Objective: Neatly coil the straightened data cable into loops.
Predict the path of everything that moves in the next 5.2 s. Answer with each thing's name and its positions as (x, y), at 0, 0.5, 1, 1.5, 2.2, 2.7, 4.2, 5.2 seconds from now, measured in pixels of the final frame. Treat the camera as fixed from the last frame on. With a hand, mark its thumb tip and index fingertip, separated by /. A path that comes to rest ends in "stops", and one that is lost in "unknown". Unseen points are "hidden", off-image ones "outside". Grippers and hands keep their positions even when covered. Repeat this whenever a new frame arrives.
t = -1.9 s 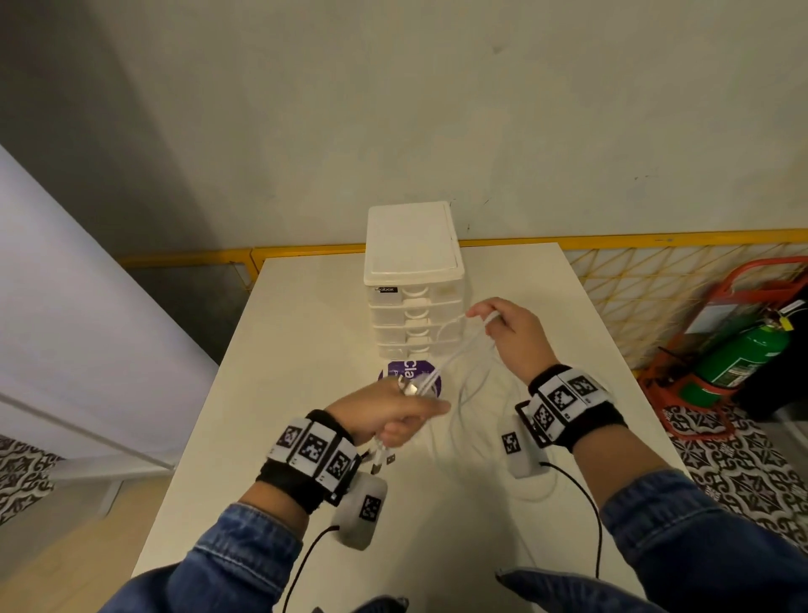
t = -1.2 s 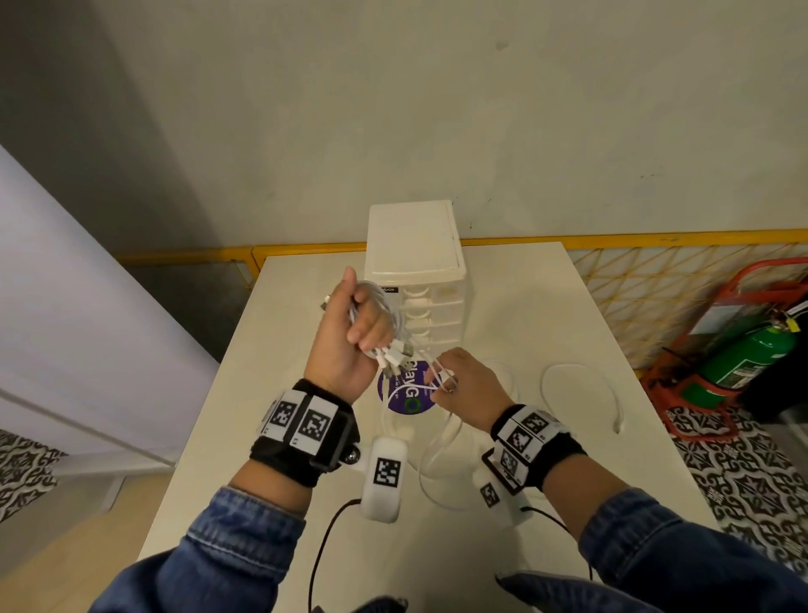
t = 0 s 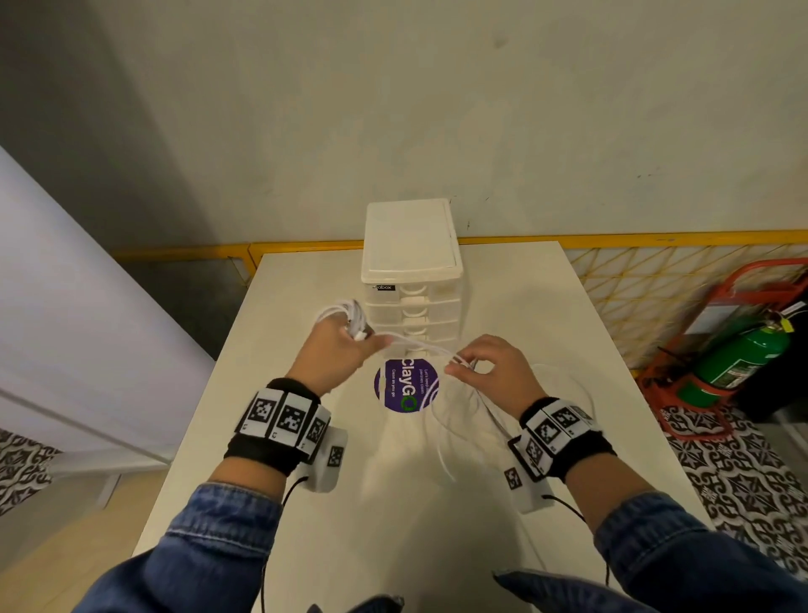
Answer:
white data cable bundle: (366, 331) (304, 309) (303, 321) (381, 308) (422, 346) (405, 342) (328, 347) (277, 304)
left hand: (395, 329)/(365, 337) (327, 295)/(307, 307) (318, 313)/(303, 317) (402, 303)/(385, 326) (450, 378)/(415, 391) (396, 278)/(405, 306) (358, 353)/(338, 374) (331, 294)/(309, 323)
right hand: (446, 371)/(453, 367) (459, 355)/(451, 342) (513, 365)/(516, 345) (422, 353)/(427, 298) (447, 265)/(444, 258) (414, 366)/(409, 371) (503, 324)/(497, 326) (500, 380)/(487, 376)

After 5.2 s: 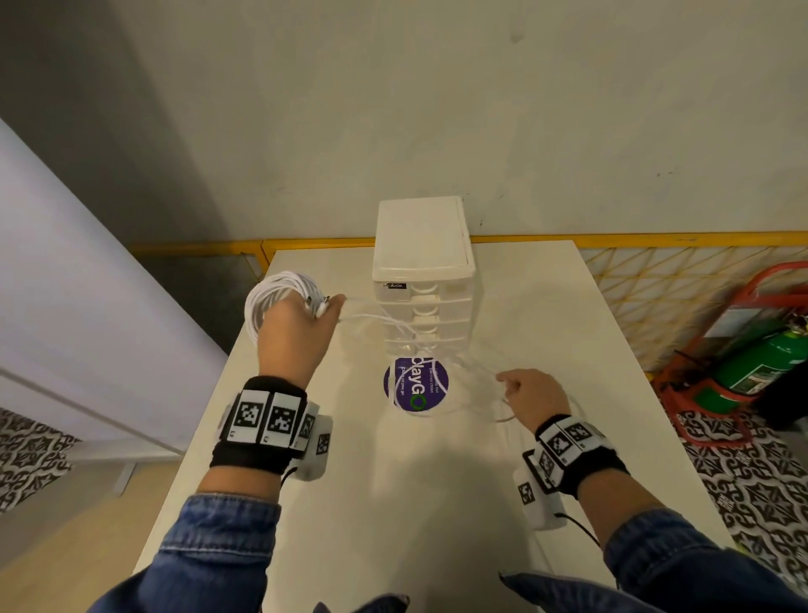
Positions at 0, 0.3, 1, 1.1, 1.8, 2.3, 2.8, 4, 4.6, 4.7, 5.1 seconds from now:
white data cable bundle: (288, 301) (322, 309) (421, 375) (423, 369) (372, 313) (373, 309) (440, 358) (441, 362) (323, 301) (309, 296) (402, 347)
left hand: (342, 291)/(320, 320) (371, 312)/(345, 338) (443, 412)/(425, 418) (454, 389)/(428, 406) (318, 233)/(351, 259) (424, 311)/(400, 340) (472, 384)/(455, 399) (466, 326)/(449, 354) (323, 254)/(334, 288) (345, 268)/(348, 297) (429, 329)/(412, 381)
right hand: (511, 381)/(498, 376) (512, 347)/(500, 329) (454, 334)/(448, 331) (451, 331)/(442, 327) (425, 410)/(417, 410) (431, 393)/(408, 397) (466, 345)/(459, 337) (469, 331)/(454, 326) (432, 415)/(419, 416) (423, 410)/(406, 407) (439, 365)/(426, 362)

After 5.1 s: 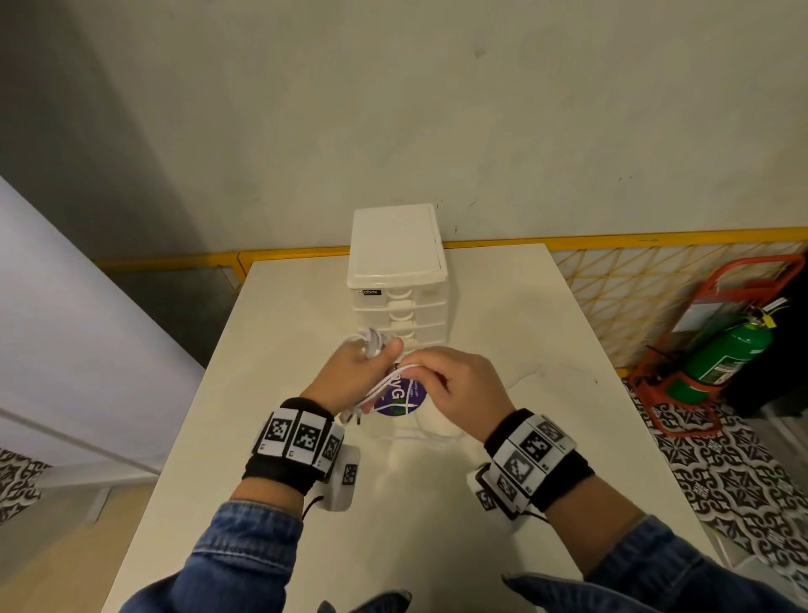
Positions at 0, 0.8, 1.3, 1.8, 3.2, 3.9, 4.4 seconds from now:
white data cable bundle: (375, 351) (415, 347) (372, 290) (306, 264) (399, 315) (352, 315) (415, 376)
left hand: (402, 333)/(387, 384) (404, 300)/(422, 350) (335, 226)/(371, 253) (366, 261)/(349, 288) (380, 258)/(401, 291) (412, 326)/(371, 357) (450, 401)/(418, 415)
right hand: (412, 367)/(399, 365) (437, 335)/(428, 298) (417, 373)/(402, 358) (409, 386)/(398, 395) (441, 364)/(427, 344) (401, 391)/(384, 385) (432, 362)/(421, 349)

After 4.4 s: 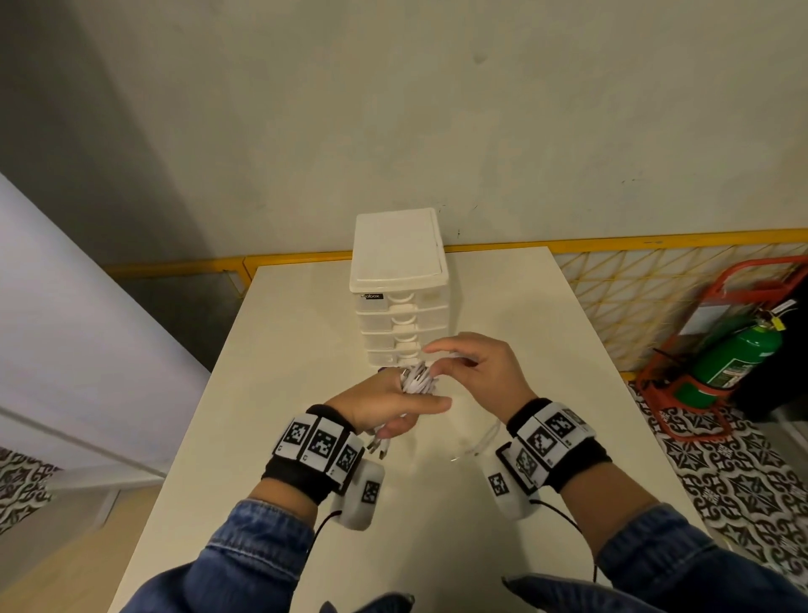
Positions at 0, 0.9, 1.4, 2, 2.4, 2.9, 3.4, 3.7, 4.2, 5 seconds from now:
white data cable bundle: (415, 379) (420, 351) (416, 352) (419, 338) (419, 325) (438, 336) (444, 352) (439, 359) (439, 361) (442, 367)
left hand: (450, 404)/(418, 418) (431, 333)/(404, 381) (421, 333)/(402, 374) (415, 313)/(421, 317) (417, 310)/(407, 291) (436, 341)/(415, 311) (441, 339)/(430, 319) (433, 327)/(433, 332) (429, 336)/(423, 348) (439, 315)/(444, 352)
right hand: (433, 366)/(422, 353) (457, 329)/(428, 351) (472, 321)/(413, 331) (460, 318)/(433, 305) (455, 327)/(424, 321) (482, 314)/(444, 313) (457, 319)/(460, 309) (443, 326)/(448, 309) (464, 308)/(457, 317) (444, 308)/(440, 313)

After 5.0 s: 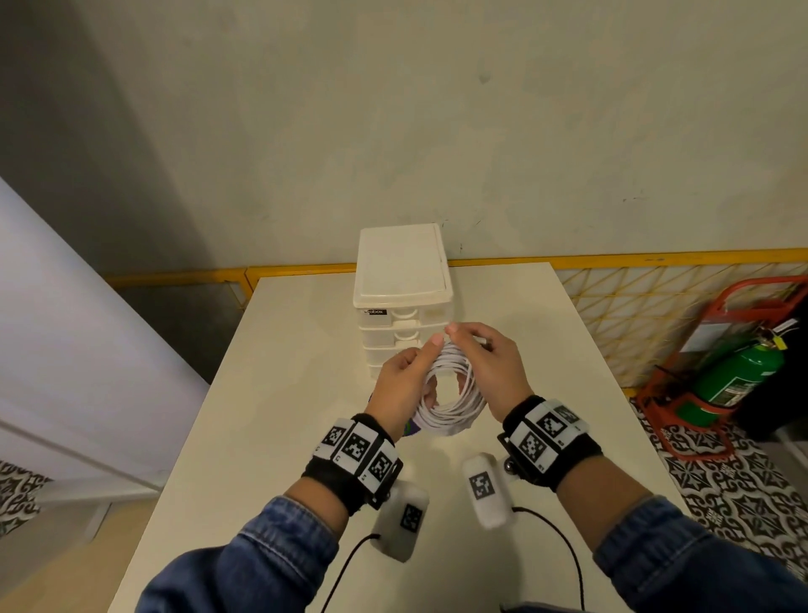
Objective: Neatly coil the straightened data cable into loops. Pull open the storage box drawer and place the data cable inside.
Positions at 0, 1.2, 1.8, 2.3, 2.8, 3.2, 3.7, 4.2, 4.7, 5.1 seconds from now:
white data cable bundle: (447, 387) (472, 335) (467, 338) (465, 341) (463, 342) (464, 341) (443, 362) (402, 397) (411, 397) (410, 400)
clear plastic drawer: hidden (410, 373) (407, 384) (410, 400) (411, 404) stops
left hand: (445, 334)/(449, 371) (411, 378)/(417, 375) (410, 398)/(414, 398) (421, 441)/(416, 440) (424, 449)/(419, 450) (382, 442)/(377, 450) (388, 274)/(356, 268) (395, 287)/(368, 276) (350, 371)/(340, 399) (347, 429)/(342, 425)
right hand: (450, 327)/(446, 331) (441, 295)/(442, 278) (442, 295)/(443, 278) (441, 295)/(444, 278) (442, 293)/(443, 276) (441, 295)/(443, 277) (440, 313)/(448, 326) (418, 355)/(419, 371) (431, 356)/(430, 369) (428, 358)/(428, 373)

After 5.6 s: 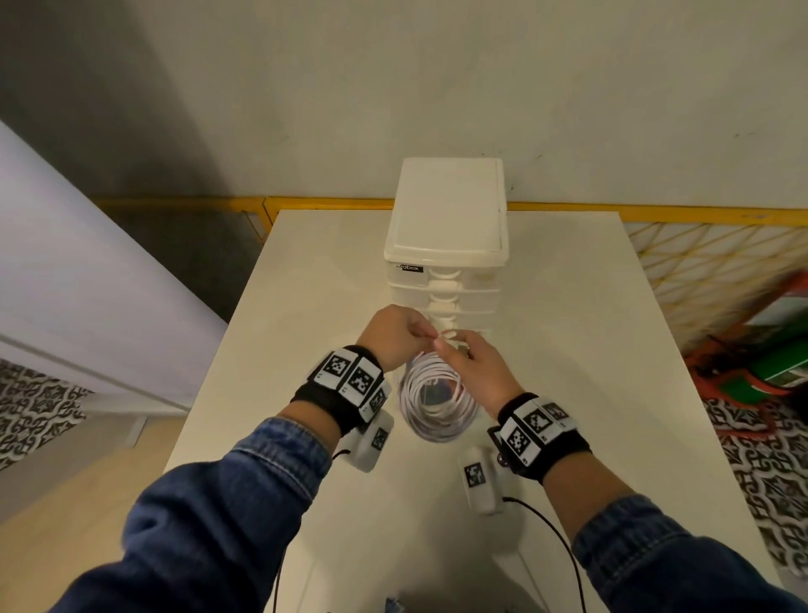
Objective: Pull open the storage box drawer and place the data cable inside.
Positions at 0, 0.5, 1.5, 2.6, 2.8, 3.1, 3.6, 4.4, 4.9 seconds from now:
white data cable bundle: (438, 394) (442, 368) (450, 361) (440, 369) (441, 367) (440, 360) (440, 359) (443, 346) (443, 348)
clear plastic drawer: (438, 386) (438, 386) (438, 386) (441, 374) (441, 372) (441, 366) (442, 364) (441, 358) (442, 356)
left hand: (433, 342)/(433, 337) (450, 374)/(440, 348) (431, 355)/(420, 341) (421, 217)/(386, 204) (425, 232)/(389, 213) stops
right hand: (436, 339)/(440, 337) (462, 321)/(457, 342) (462, 355)/(472, 336) (435, 427)/(446, 387) (442, 420)/(451, 385) (437, 406)/(447, 370) (436, 404)/(432, 342) (439, 389)/(422, 359) (456, 385)/(455, 360)

